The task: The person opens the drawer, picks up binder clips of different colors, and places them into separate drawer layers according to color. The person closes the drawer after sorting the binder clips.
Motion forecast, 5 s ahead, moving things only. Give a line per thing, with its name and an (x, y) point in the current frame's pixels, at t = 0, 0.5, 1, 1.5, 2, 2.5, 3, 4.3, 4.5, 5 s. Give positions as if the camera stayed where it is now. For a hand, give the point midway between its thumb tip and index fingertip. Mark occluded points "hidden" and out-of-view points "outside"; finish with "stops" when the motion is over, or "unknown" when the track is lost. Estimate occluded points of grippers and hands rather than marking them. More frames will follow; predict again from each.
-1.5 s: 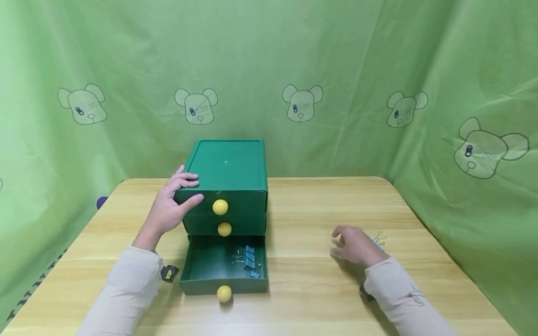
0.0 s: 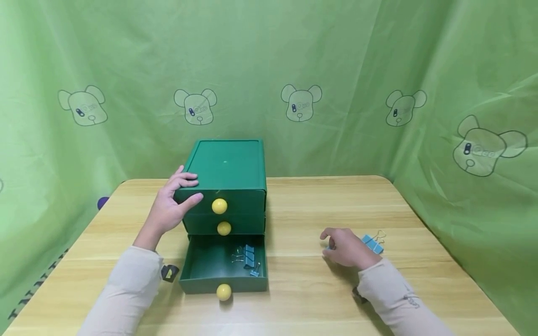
small blue binder clip: (330, 245) (325, 243) (317, 243) (310, 242) (300, 241) (295, 241) (289, 241) (268, 244) (264, 245) (258, 245)
right hand: (334, 244) (327, 243) (320, 240) (314, 239) (305, 237) (300, 238) (294, 239) (273, 242) (270, 243) (264, 242)

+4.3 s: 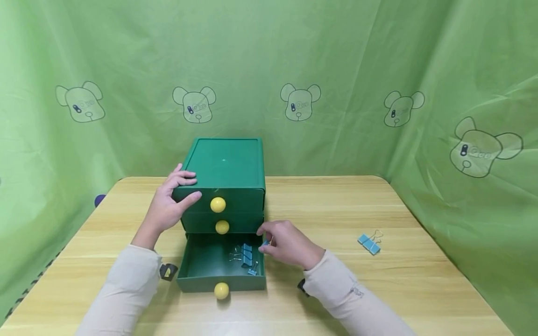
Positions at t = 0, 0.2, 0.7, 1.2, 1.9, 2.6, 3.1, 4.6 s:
small blue binder clip: (266, 243) (262, 244) (256, 243) (253, 244) (246, 270) stops
large blue binder clip: (369, 244) (369, 244) (369, 244) (369, 244) (369, 244) (369, 244) hidden (358, 246)
right hand: (271, 241) (268, 242) (263, 241) (260, 240) (276, 239) (322, 233) (350, 232) (371, 244)

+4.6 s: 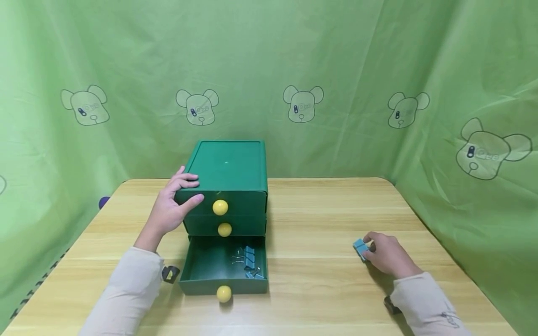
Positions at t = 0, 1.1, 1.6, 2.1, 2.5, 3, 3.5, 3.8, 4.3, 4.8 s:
large blue binder clip: (362, 249) (344, 245) (327, 242) (316, 243) (308, 242) (297, 241) (285, 242) (275, 243) (261, 246) (251, 263)
right hand: (375, 247) (355, 243) (341, 240) (330, 240) (322, 239) (310, 239) (298, 241) (289, 242) (275, 245) (265, 246)

